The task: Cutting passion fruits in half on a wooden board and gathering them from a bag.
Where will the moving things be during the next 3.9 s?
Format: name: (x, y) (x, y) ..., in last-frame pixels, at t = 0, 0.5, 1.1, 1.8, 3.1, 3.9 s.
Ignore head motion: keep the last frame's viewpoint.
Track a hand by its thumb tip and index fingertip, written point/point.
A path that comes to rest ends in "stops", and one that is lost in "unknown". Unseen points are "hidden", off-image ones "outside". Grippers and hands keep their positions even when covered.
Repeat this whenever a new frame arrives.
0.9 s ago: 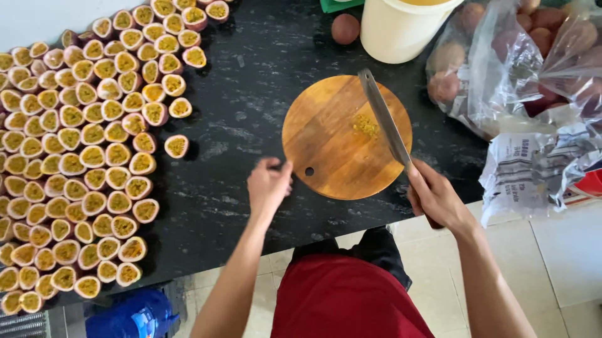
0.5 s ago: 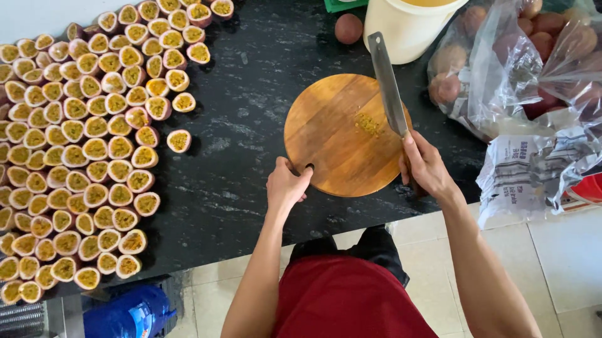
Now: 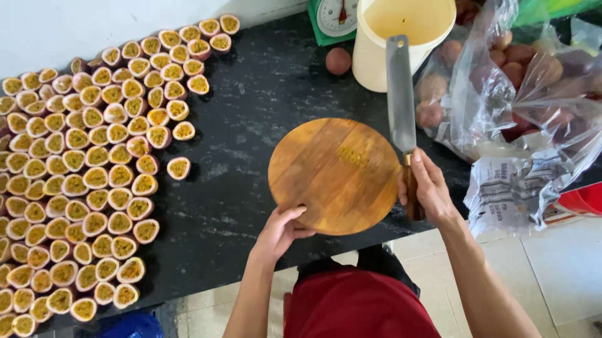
round wooden cutting board: (334, 176) (345, 79) (368, 35) (352, 47) (341, 51) (331, 62)
cleaver knife with wooden handle: (404, 125) (442, 48) (453, 66) (535, 94) (521, 80) (490, 78)
left hand: (298, 209)/(300, 196) (305, 129)/(309, 112) (341, 66)/(342, 58) (325, 75)/(325, 67) (321, 85)/(321, 75) (309, 96)/(311, 85)
right hand: (415, 156)/(397, 162) (477, 65)/(462, 84) (492, 59)/(478, 78) (561, 84)/(546, 101) (543, 80)/(533, 96) (522, 76)/(509, 94)

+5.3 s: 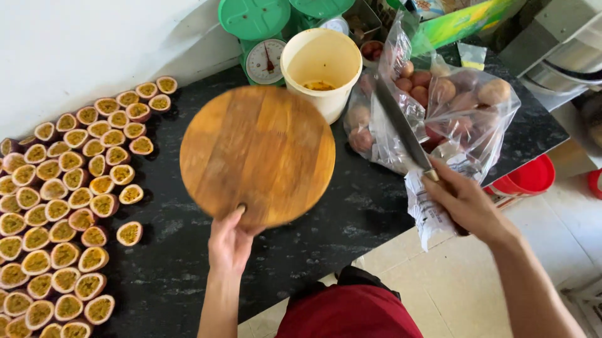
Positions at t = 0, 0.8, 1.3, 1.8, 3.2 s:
round wooden cutting board: (258, 157) (272, 199) stops
cleaver knife with wooden handle: (420, 156) (285, 196) (284, 190) stops
left hand: (236, 213)/(238, 193) (241, 232)/(255, 252) (251, 229)/(254, 259) (262, 230)/(253, 264) outside
right hand: (427, 184)/(421, 174) (305, 203)/(308, 177) (374, 94)/(386, 56) (408, 101)/(414, 73) (158, 307)/outside

